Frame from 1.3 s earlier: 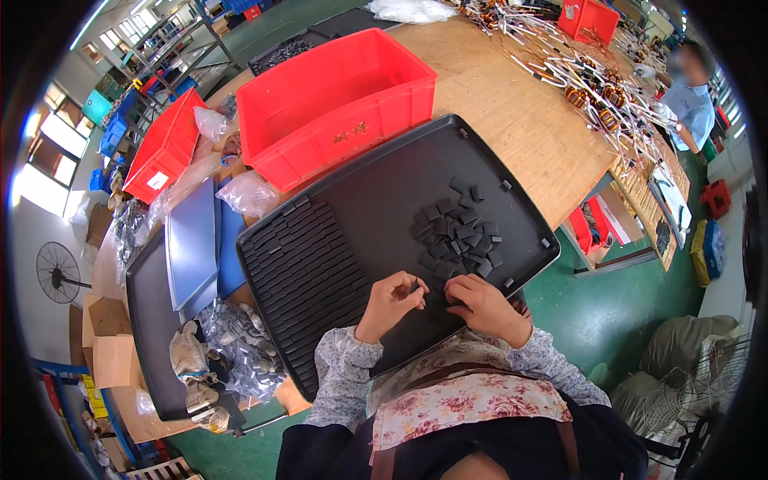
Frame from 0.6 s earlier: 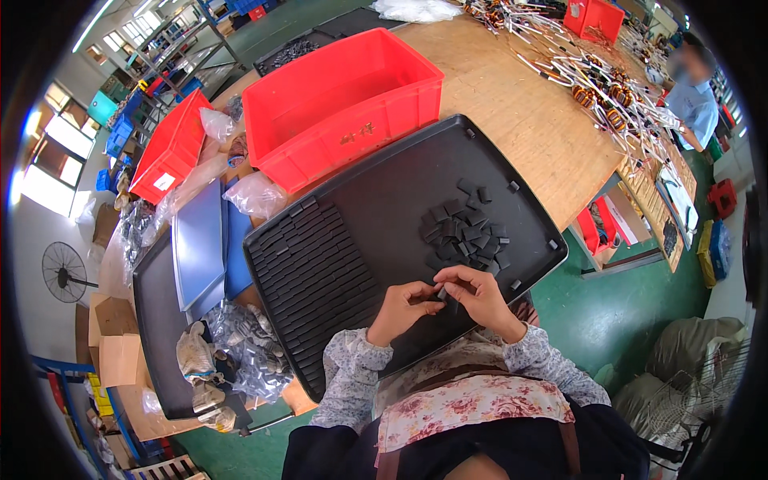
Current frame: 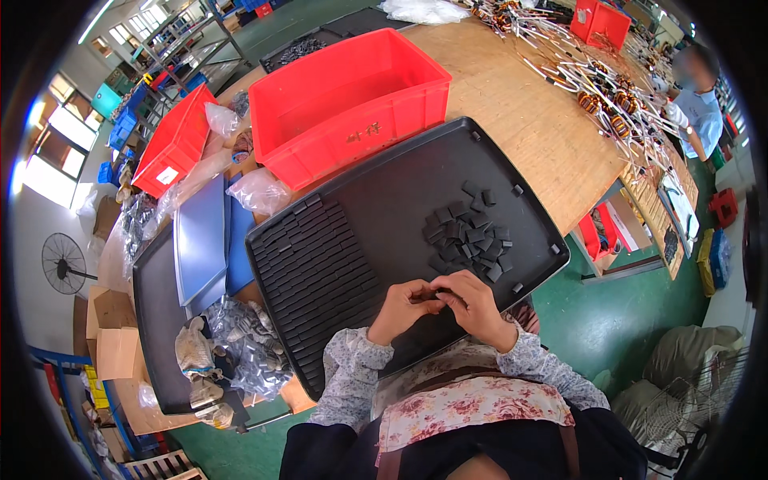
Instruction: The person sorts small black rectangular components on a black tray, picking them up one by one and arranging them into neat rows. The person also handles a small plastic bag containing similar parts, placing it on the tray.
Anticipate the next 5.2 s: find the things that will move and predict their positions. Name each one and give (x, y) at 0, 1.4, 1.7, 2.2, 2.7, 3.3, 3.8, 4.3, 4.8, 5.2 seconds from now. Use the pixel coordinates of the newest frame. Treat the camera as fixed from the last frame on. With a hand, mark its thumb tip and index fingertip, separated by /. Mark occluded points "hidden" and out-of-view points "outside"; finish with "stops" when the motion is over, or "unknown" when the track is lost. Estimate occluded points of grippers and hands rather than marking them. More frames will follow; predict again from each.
small black rectangular component: (517, 287) (517, 287) (517, 287) (490, 292) (449, 299) hidden hidden hidden hidden hidden
left hand: (441, 303)/(439, 292) (369, 241)/(366, 224) (442, 302)/(438, 297) (450, 307)/(448, 299) (447, 310)/(450, 300) (327, 193)/(338, 181) (324, 211)/(336, 197) (446, 303)/(446, 296) (450, 306)/(444, 303) (450, 317)/(449, 305)
right hand: (444, 292)/(441, 278) (453, 295)/(450, 287) (464, 293)/(464, 281) (486, 299)/(492, 289) (458, 301)/(458, 297) (447, 334)/(435, 322) (451, 346)/(442, 337) (462, 299)/(463, 285) (473, 315)/(470, 303) (457, 303)/(460, 296)

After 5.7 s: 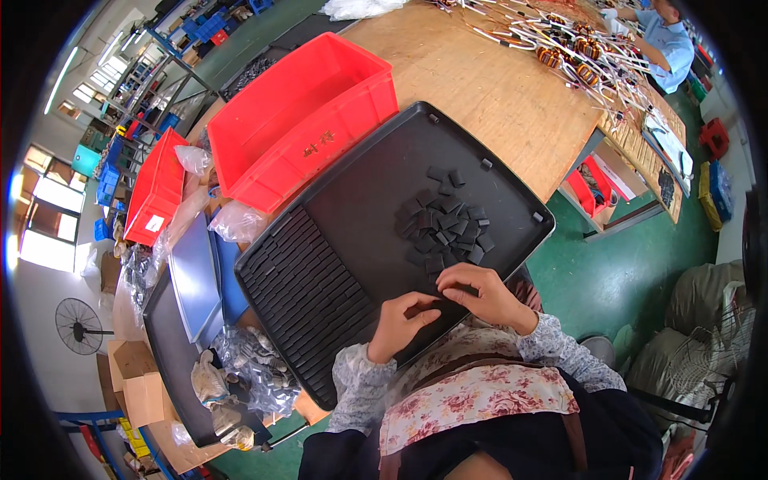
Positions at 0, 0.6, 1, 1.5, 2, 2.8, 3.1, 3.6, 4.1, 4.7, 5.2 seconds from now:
small black rectangular component: (538, 217) (538, 217) (538, 217) (538, 217) (538, 217) (536, 216) (494, 243) (420, 295) (424, 292) (419, 296) hidden
left hand: (437, 315)/(435, 302) (427, 320)/(423, 310) (426, 303)/(423, 297) (432, 309)/(432, 295) (421, 326)/(421, 314) (425, 306)/(419, 295) (419, 305)/(409, 307) (426, 310)/(422, 297) (430, 309)/(425, 291) (425, 310)/(419, 295) (406, 322)/(406, 312)
right hand: (447, 301)/(444, 289) (446, 313)/(441, 301) (486, 233)/(477, 219) (439, 291)/(439, 287) (425, 291)/(415, 275) (535, 226)/(533, 207) (496, 250)/(495, 240) (425, 289)/(424, 287) (429, 287)/(428, 285) (431, 302)/(430, 292) (442, 314)/(445, 303)

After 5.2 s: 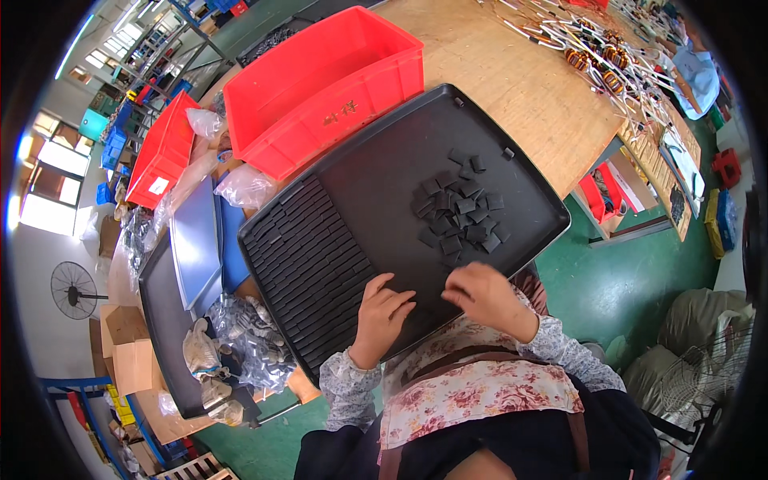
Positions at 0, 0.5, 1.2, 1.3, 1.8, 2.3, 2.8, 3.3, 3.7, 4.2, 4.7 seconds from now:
small black rectangular component: (509, 152) (509, 152) (505, 171) (506, 185) (433, 265) hidden hidden hidden hidden hidden hidden
small black rectangular component: (458, 102) (458, 102) (458, 102) (458, 102) (458, 102) (458, 102) (454, 115) (455, 130) (479, 159) (490, 174) (513, 177)
left hand: (413, 304)/(413, 294) (431, 287)/(432, 267) (431, 273)/(425, 269) (429, 271)/(425, 263) (435, 279)/(433, 271) (422, 296)/(421, 283) (421, 268)/(423, 253) (429, 257)/(425, 239) (423, 267)/(418, 268) (424, 261)/(426, 247) (428, 269)/(420, 271)
right hand: (450, 299)/(455, 288) (455, 279)/(452, 264) (510, 180)/(505, 166) (506, 189)/(506, 180) (439, 267)/(440, 262) (467, 174)/(466, 152) (453, 131)/(451, 113) (463, 143)/(453, 130) (491, 167)/(481, 155) (496, 179)/(491, 162) (524, 187)/(522, 168)

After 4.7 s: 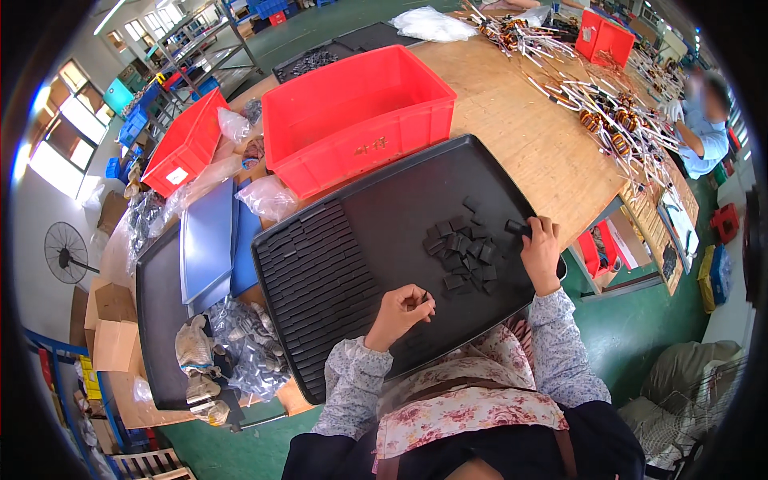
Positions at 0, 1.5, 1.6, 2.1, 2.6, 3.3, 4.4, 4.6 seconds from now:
clear plastic bag of black parts: (259, 371) (259, 371) (259, 371) (259, 371) (256, 363) (265, 360) (444, 299) (489, 284)
pile of small black components: (462, 252) (460, 246) (451, 243) (456, 247) (456, 245) (448, 243) (434, 235) (434, 235)
left hand: (431, 304)/(423, 304) (418, 330)/(417, 315) (418, 330)/(416, 315) (417, 325)/(414, 310) (278, 367)/(242, 346) (287, 379)/(246, 356) (454, 329)/(437, 261) (461, 321)/(446, 259)
right hand: (527, 238)/(527, 221) (475, 270)/(498, 240) (457, 273)/(479, 239) (494, 239)/(504, 211) (503, 234)/(502, 219) (460, 256)/(482, 222) (474, 277)/(442, 285) (508, 268)/(498, 263)

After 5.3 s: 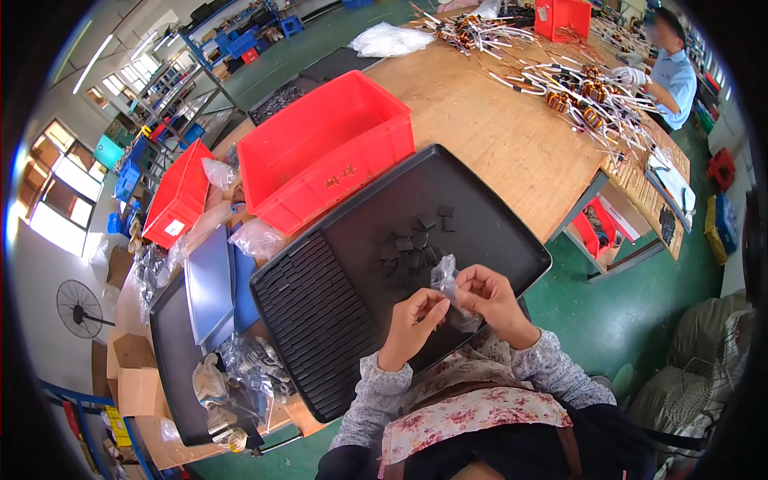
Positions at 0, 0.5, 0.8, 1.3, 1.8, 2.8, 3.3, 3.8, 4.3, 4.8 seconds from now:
left hand: (443, 303)/(445, 302) (447, 306)/(448, 311) (438, 304)/(445, 309) (449, 315)/(449, 292) (462, 296)/(452, 285) (451, 289)/(443, 291) (450, 289)/(441, 292) (446, 293)/(439, 297) (446, 291)/(439, 295) (443, 294)/(438, 303)
right hand: (458, 292)/(459, 283) (459, 295)/(466, 293) (453, 310)/(465, 297) (464, 296)/(458, 275) (472, 290)/(474, 276) (467, 285)/(454, 276) (467, 288)/(471, 282) (460, 286)/(471, 291) (470, 292)/(473, 288) (464, 287)/(477, 291)

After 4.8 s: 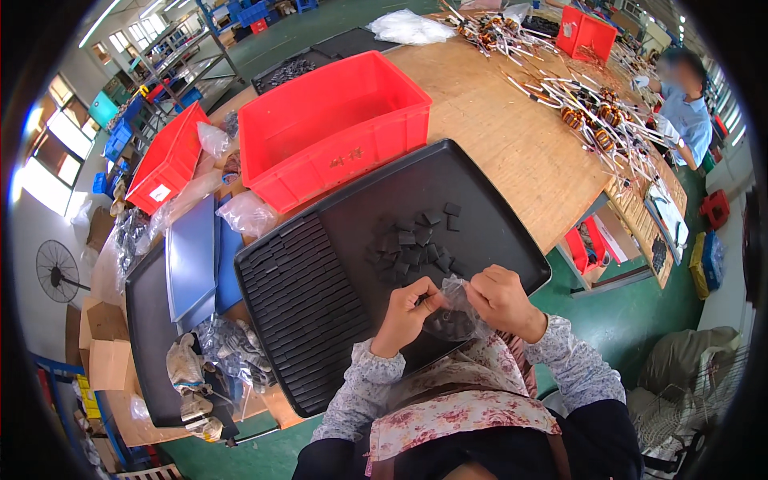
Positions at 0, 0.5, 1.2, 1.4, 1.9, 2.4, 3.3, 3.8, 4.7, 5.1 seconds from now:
left hand: (444, 295)/(437, 303) (457, 304)/(444, 291) (456, 315)/(447, 300) (459, 313)/(449, 300) (437, 298)/(422, 286) (452, 307)/(456, 313) (442, 282)/(440, 274) (445, 286)/(442, 294) (448, 316)/(446, 322) (443, 300)/(442, 304)
right hand: (466, 290)/(479, 296) (468, 319)/(486, 323) (481, 294)/(490, 321) (470, 293)/(486, 305) (479, 290)/(485, 311) (472, 302)/(471, 312) (460, 289)/(466, 281) (462, 291)/(474, 295) (454, 318)/(458, 309) (450, 325)/(456, 316)

